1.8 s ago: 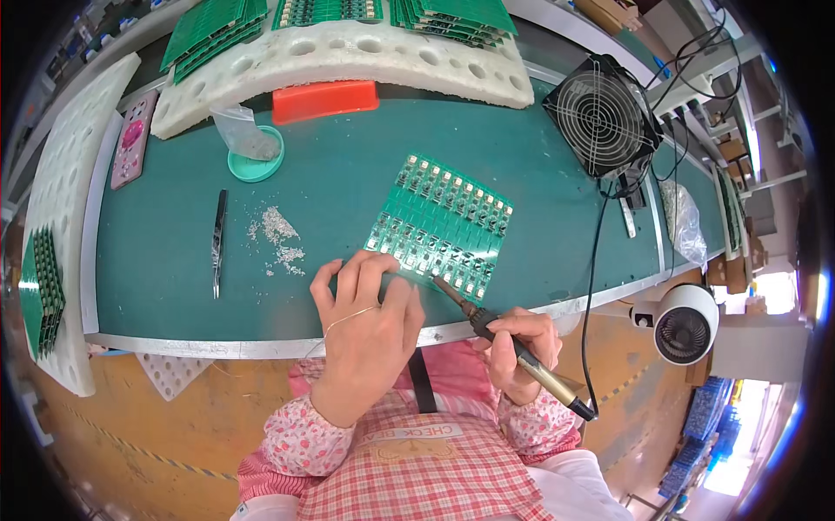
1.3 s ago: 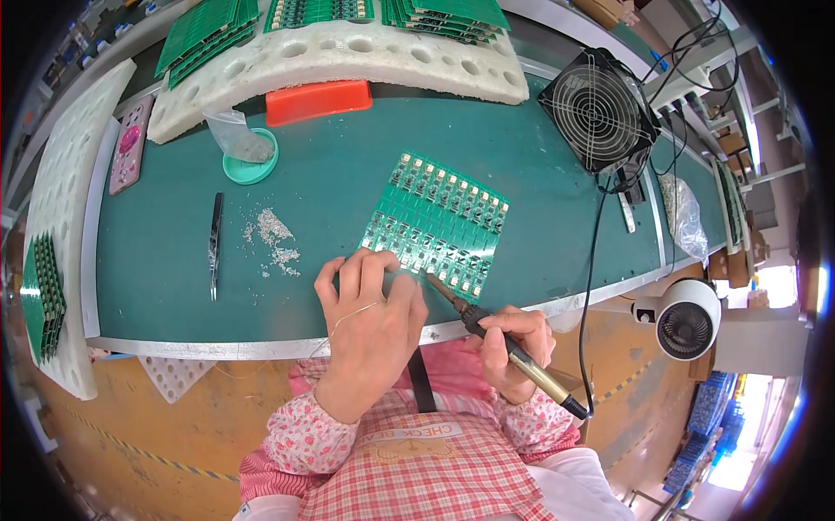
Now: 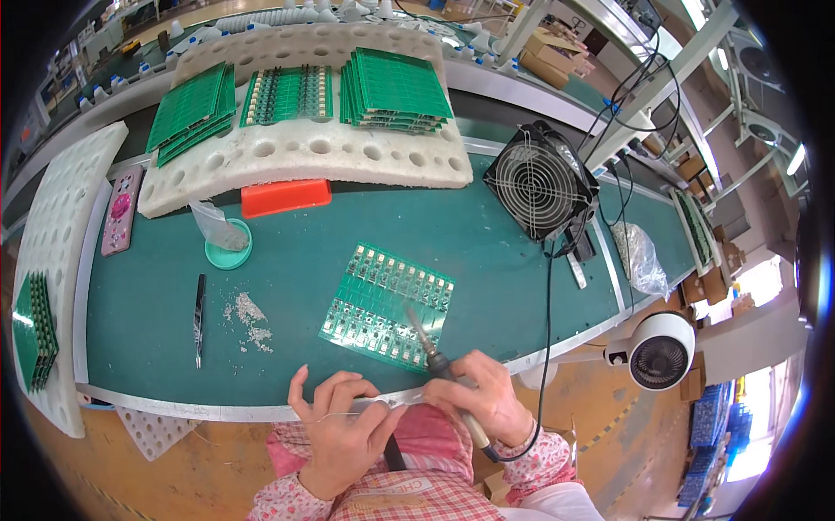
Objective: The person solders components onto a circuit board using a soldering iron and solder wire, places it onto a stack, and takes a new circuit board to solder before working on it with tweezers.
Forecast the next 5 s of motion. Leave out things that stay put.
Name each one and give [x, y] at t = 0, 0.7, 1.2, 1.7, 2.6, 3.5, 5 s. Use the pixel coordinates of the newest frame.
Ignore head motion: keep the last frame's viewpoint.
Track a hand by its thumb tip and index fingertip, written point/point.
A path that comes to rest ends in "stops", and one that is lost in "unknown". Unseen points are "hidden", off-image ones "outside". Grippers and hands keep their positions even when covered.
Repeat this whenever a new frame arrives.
soldering iron: [454, 388] [471, 403] [464, 402] [457, 410] [481, 405] [466, 411] [450, 425]
thin solder wire: [346, 414] [342, 400] [343, 393] [345, 390] [351, 389] stops
left hand: [396, 409]/[377, 419] [382, 383]/[373, 396] [387, 380]/[379, 389] [388, 378]/[378, 386] [393, 378]/[385, 396] [393, 376]/[386, 390] [394, 382]/[387, 383]
right hand: [436, 397]/[430, 385] [444, 392]/[455, 386] [439, 395]/[449, 384] [435, 397]/[437, 395] [456, 400]/[467, 391] [446, 400]/[448, 397] [429, 413]/[434, 408]

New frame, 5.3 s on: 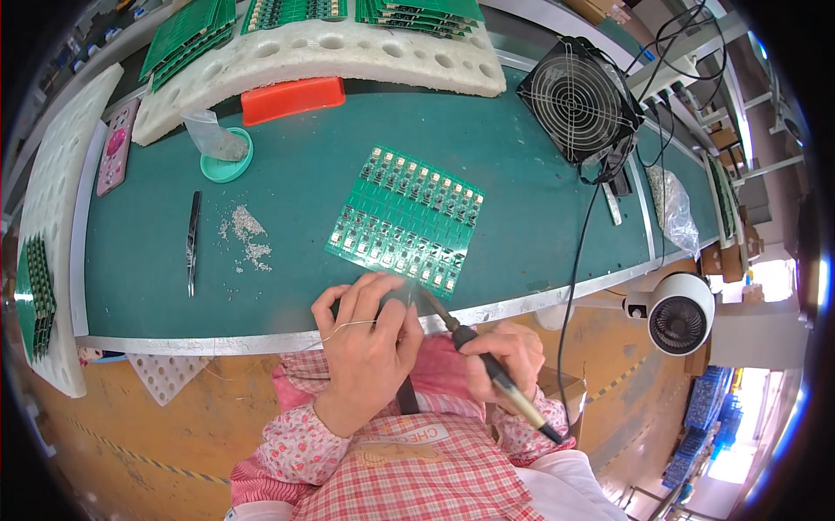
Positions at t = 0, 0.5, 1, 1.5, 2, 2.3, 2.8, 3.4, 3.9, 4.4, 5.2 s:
soldering iron: [488, 363] [517, 353] [511, 353] [499, 359] [503, 356] [509, 359] [541, 284] [515, 236] [511, 231] [513, 229] [515, 318]
thin solder wire: [360, 322] [369, 323] [373, 317] [374, 314] [372, 317] [372, 318] [340, 305] [348, 305] [350, 303] [349, 303] [377, 358]
left hand: [407, 312]/[398, 318] [416, 314]/[408, 323] [418, 309]/[409, 320] [418, 307]/[411, 316] [416, 309]/[409, 319] [415, 311]/[409, 319] [390, 298]/[384, 304] [395, 299]/[386, 313] [397, 301]/[390, 298] [398, 296]/[388, 309] [432, 346]/[430, 343]
right hand: [461, 349]/[467, 346] [496, 347]/[502, 340] [486, 339]/[493, 335] [480, 338]/[480, 341] [481, 340]/[482, 340] [486, 343]/[487, 341] [526, 265]/[522, 270] [495, 210]/[489, 233] [495, 206]/[487, 229] [492, 206]/[484, 229] [490, 311]/[487, 300]

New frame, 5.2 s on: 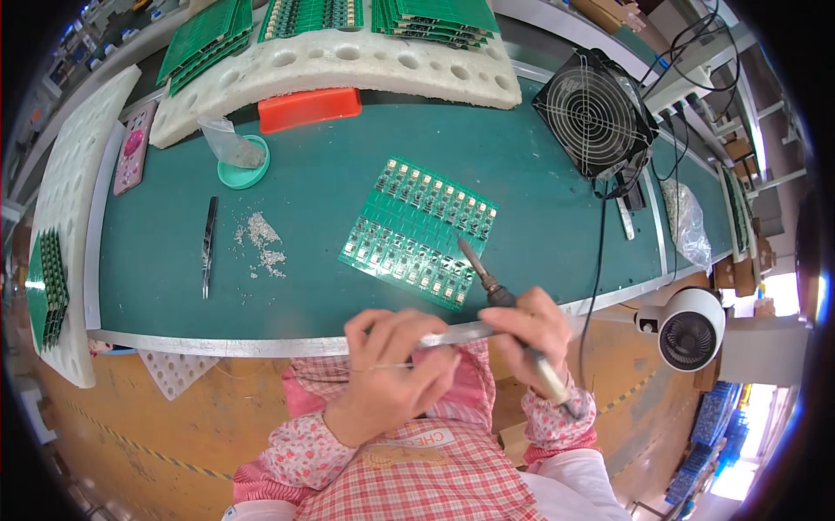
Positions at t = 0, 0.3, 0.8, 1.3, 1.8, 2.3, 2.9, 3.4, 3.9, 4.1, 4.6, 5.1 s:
soldering iron: [522, 332] [530, 332] [523, 268] [516, 263] [534, 274] [668, 263] [669, 199] [536, 335] [564, 315] [558, 328] [533, 369] [522, 371]
thin solder wire: [385, 366] [355, 368] [329, 317] [333, 316] [319, 331] [337, 364] [393, 404] [445, 388] [372, 370] [373, 364] [386, 359] [392, 355]
left hand: [440, 356]/[438, 354] [414, 351]/[406, 353] [390, 300]/[376, 305] [387, 295]/[377, 302] [384, 308]/[370, 316] [406, 338]/[396, 344] [446, 382]/[432, 392] [494, 382]/[498, 377] [434, 349]/[421, 357] [422, 334]/[414, 348] [436, 332]/[431, 343] [436, 329]/[432, 339]
right hand: [498, 324]/[496, 313] [500, 325]/[499, 321] [503, 244]/[496, 259] [496, 239]/[489, 256] [527, 258]/[514, 265] [673, 251]/[668, 244] [663, 186]/[661, 175] [505, 354]/[512, 340] [532, 323]/[541, 311] [550, 320]/[550, 311] [509, 355]/[520, 353] [496, 353]/[505, 353]

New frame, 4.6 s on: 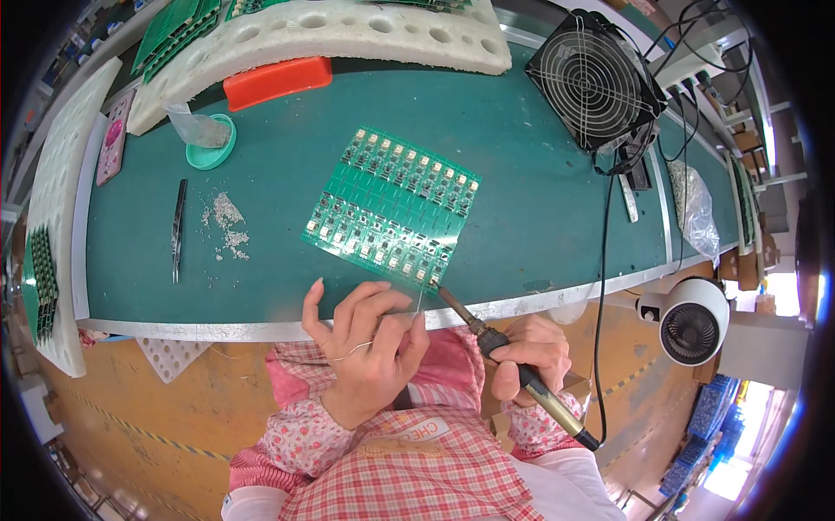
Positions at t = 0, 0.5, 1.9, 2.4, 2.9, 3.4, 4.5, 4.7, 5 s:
soldering iron: [515, 365] [504, 365] [525, 361] [506, 371] [519, 246] [529, 189] [553, 277] [547, 284] [541, 284]
thin solder wire: [357, 345] [363, 341] [374, 340] [372, 340] [360, 345] [355, 329] hidden hidden hidden
green circuit board panel: [394, 207] [394, 207] [394, 207] [394, 207] [394, 207] [405, 200] [417, 204] [415, 209] [413, 210]
left hand: [413, 318]/[404, 330] [413, 314]/[406, 326] [424, 319]/[415, 327] [422, 317]/[415, 326] [418, 324]/[409, 330] [411, 318]/[400, 320] [332, 235]/[360, 207] stops
right hand: [490, 347]/[501, 347] [477, 343]/[484, 346] [498, 345]/[505, 343] [485, 353]/[489, 352] [493, 244]/[508, 205] [485, 193]/[511, 149] [504, 273]/[560, 240] [496, 281]/[552, 248] [486, 288]/[544, 253]

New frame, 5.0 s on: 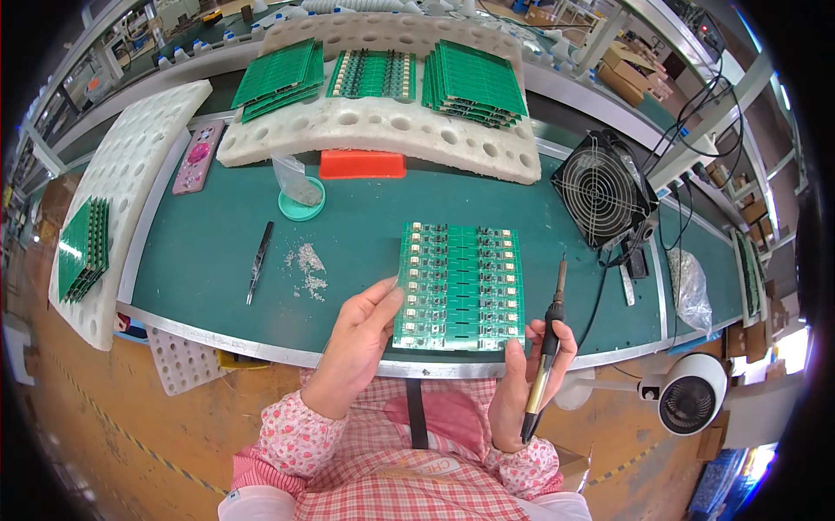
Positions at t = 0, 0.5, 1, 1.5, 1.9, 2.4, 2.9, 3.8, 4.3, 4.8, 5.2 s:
soldering iron: [548, 346] [541, 354] [537, 363] [556, 362] [526, 366] [504, 381] [468, 331] [491, 308] [458, 342] [437, 345] [415, 363]
thin solder wire: hidden [324, 350] [328, 346] [380, 267] [419, 212] [303, 321] [390, 344] [315, 341] [325, 331] stops
green circuit board panel: [459, 285] [458, 289] [460, 294] [446, 315] [440, 330] [445, 330] [422, 283] [438, 283] [421, 272] [421, 272] [437, 276]
left hand: [402, 292]/[421, 280] [401, 292]/[420, 280] [402, 295]/[420, 284] [402, 281]/[417, 276] [470, 279]/[473, 278] [399, 321]/[390, 331] [377, 357]/[365, 371] [359, 322]/[351, 335] [370, 315]/[360, 326] stops
right hand: [506, 348]/[552, 324] [497, 357]/[544, 334] [489, 366]/[539, 344] [541, 354]/[553, 339] [492, 364]/[518, 345] [451, 396]/[478, 378] [429, 359]/[446, 319] [468, 329]/[467, 297] [427, 332]/[440, 317] [403, 334]/[417, 319] [396, 344]/[394, 329]

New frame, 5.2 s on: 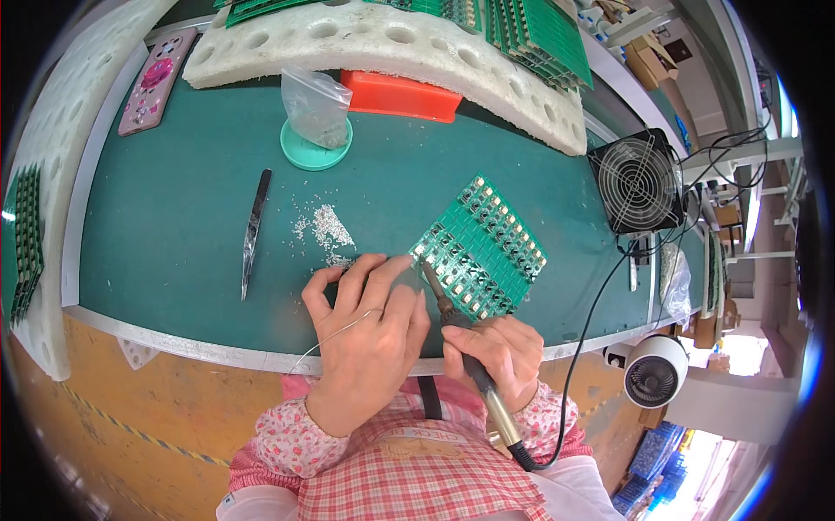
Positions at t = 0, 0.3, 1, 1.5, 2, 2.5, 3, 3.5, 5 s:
soldering iron: [474, 365] [500, 359] [525, 369] [527, 371] [514, 372] [526, 372] [524, 375] [516, 379] [514, 381]
thin solder wire: [355, 320] [352, 317] [363, 342] [374, 340] [376, 338] [374, 345] [382, 343] stops
left hand: [410, 298]/[398, 311] [408, 297]/[396, 310] [423, 318]/[413, 330] [430, 322]/[420, 331] [427, 318]/[421, 326] [427, 324]/[419, 335] [435, 324]/[427, 333] [434, 321]/[426, 335] [436, 317]/[431, 328]
right hand: [442, 338]/[451, 327] [455, 340]/[475, 328] [487, 357]/[518, 346] [496, 357]/[515, 344] [477, 350]/[500, 343] [493, 355]/[514, 349] [487, 356]/[513, 351] [484, 359]/[505, 351] [480, 357]/[503, 350]

